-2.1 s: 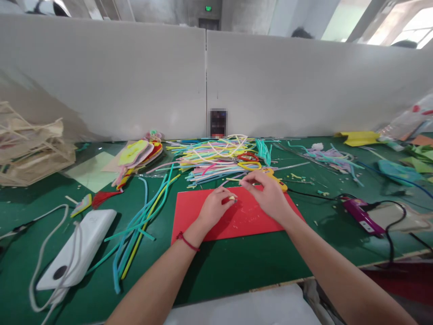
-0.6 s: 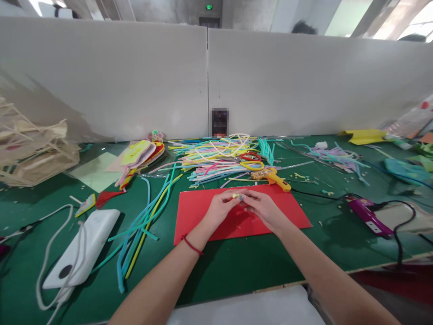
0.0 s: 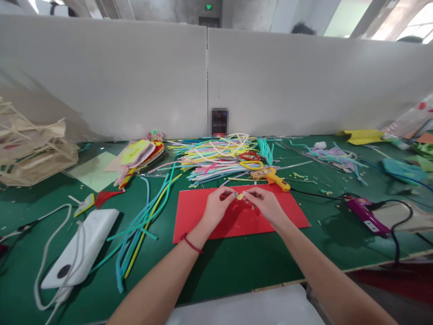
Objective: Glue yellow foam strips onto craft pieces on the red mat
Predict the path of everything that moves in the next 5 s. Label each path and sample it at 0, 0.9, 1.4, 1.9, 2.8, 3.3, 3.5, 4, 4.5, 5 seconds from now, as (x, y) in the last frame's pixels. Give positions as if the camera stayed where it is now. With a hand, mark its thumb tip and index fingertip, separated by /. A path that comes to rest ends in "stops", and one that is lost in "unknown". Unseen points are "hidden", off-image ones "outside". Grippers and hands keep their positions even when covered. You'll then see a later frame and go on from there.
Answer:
long pale yellow strip: (246, 181) (246, 181) (246, 181) (246, 181) (246, 181) (253, 179) (253, 178) (254, 175) (249, 183) (253, 187)
orange hot glue gun: (271, 177) (271, 177) (271, 176) (274, 174) (277, 165) stops
left hand: (234, 194)/(235, 195) (237, 200)/(240, 197) (238, 201)/(241, 197) (236, 200)/(239, 198) (235, 199)/(238, 198) (231, 194)/(233, 194) (229, 194)/(229, 188) (226, 197)/(224, 188) (229, 195)/(227, 182) (235, 194)/(239, 195)
right hand: (244, 192)/(243, 196) (242, 193)/(244, 197) (271, 181)/(277, 176) (284, 180)/(283, 178) (259, 176)/(260, 179) (261, 177)/(262, 182) (261, 177)/(264, 183) (264, 177)/(264, 181) (259, 186)/(254, 188) (255, 193)/(246, 192)

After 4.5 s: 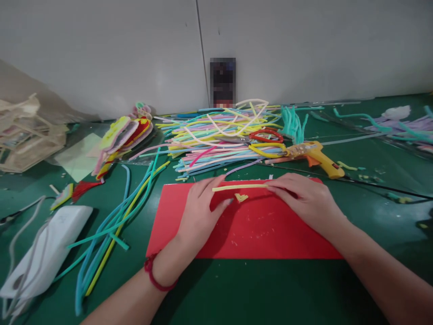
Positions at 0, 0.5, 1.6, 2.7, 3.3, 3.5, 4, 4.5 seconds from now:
long pale yellow strip: (257, 186) (262, 196) (287, 239) (290, 240) (288, 241) stops
left hand: (226, 197)/(225, 178) (233, 201)/(240, 201) (228, 204)/(239, 193) (256, 242)/(249, 203) (252, 234)/(246, 201) (247, 225)/(247, 199) (246, 221)/(246, 197) (241, 212)/(241, 189)
right hand: (275, 187)/(265, 188) (266, 199)/(252, 195) (262, 221)/(264, 226) stops

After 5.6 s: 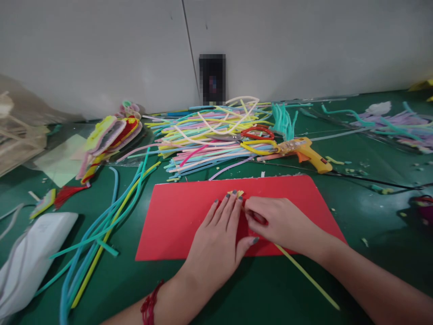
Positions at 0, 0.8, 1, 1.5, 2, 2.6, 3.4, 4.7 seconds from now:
left hand: (254, 237)/(242, 202) (246, 225)/(245, 196) (250, 230)/(246, 198) (251, 233)/(245, 200) (252, 233)/(247, 200) (252, 233)/(245, 201) (254, 235)/(243, 203) (244, 228)/(241, 202)
right hand: (248, 215)/(258, 222) (253, 218)/(256, 222) (252, 216)/(255, 221) (251, 215)/(255, 222) (253, 217)/(256, 222) (252, 217)/(253, 222) (251, 216)/(253, 223) (247, 209)/(248, 214)

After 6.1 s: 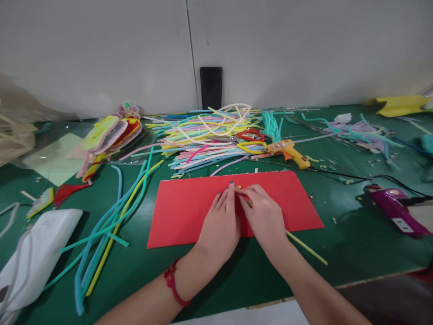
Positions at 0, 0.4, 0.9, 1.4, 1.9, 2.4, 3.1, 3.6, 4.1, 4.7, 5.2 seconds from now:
long pale yellow strip: (279, 226) (287, 205) (257, 174) (256, 177) (263, 179) (271, 189) (264, 176) (259, 171) (258, 167) (256, 169) (256, 170)
left hand: (229, 212)/(236, 186) (230, 213)/(236, 186) (232, 213)/(237, 188) (233, 212)/(239, 189) (230, 211)/(238, 186) (229, 212)/(237, 185) (229, 210)/(237, 186) (231, 210)/(238, 187) (234, 210)/(241, 192) (236, 211)/(240, 194) (224, 199)/(232, 184)
right hand: (244, 194)/(238, 194) (243, 190)/(239, 194) (239, 187)/(236, 194) (254, 179)/(248, 186) (244, 189)/(242, 192) (240, 192)/(240, 191) (243, 186)/(239, 193) (244, 185)/(245, 188) (248, 179)/(245, 186) (241, 184)/(243, 187) (241, 184)/(243, 187)

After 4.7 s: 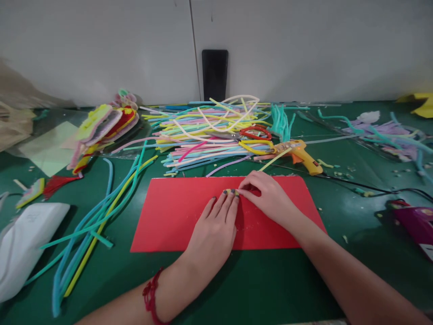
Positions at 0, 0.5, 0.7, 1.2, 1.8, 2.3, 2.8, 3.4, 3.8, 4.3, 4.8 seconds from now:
long pale yellow strip: (258, 173) (257, 174) (258, 173) (258, 178) (259, 178) (259, 181) (261, 183) (257, 184) (261, 186) (251, 193) (251, 193)
orange hot glue gun: (298, 152) (298, 152) (298, 152) (298, 152) (298, 152) (298, 152) (295, 152) (343, 133) (356, 128) (338, 130) (321, 136)
left hand: (230, 219)/(237, 199) (218, 204)/(228, 189) (216, 196)/(221, 188) (220, 196)/(223, 194) (220, 196)/(222, 192) (220, 197)/(223, 194) (221, 200)/(226, 198) (222, 200)/(225, 203) (223, 203)/(225, 201) (225, 193)/(231, 194) (227, 191)/(228, 193)
right hand: (239, 188)/(241, 192) (239, 189)/(241, 192) (239, 189)/(241, 192) (254, 183)/(249, 184) (318, 155)/(313, 159) (286, 165)/(281, 166) (300, 156)/(301, 160) (346, 148)/(338, 145) (359, 148)/(343, 146) (344, 149)/(327, 145) (322, 153)/(306, 151)

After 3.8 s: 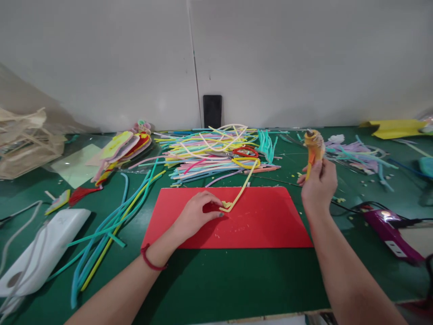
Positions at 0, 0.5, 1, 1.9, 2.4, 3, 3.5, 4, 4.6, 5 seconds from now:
small yellow V-shaped craft piece: (227, 205) (227, 204) (225, 198) (221, 182) (221, 182) (221, 183) (221, 184) (222, 187) (224, 192) (225, 193)
long pale yellow strip: (244, 188) (235, 190) stops
orange hot glue gun: (314, 148) (300, 149) (288, 153) (262, 167) stops
left hand: (220, 208)/(221, 206) (222, 199)/(226, 201) (223, 197)/(223, 199) (222, 185)/(218, 185) (221, 184)/(218, 184) (221, 184)/(218, 185) (221, 186)/(218, 187) (223, 190)/(219, 190) (226, 191)/(222, 195) (226, 192)/(222, 196)
right hand: (318, 162)/(310, 161) (304, 163)/(296, 160) (288, 165)/(282, 165) (259, 182)/(265, 169) stops

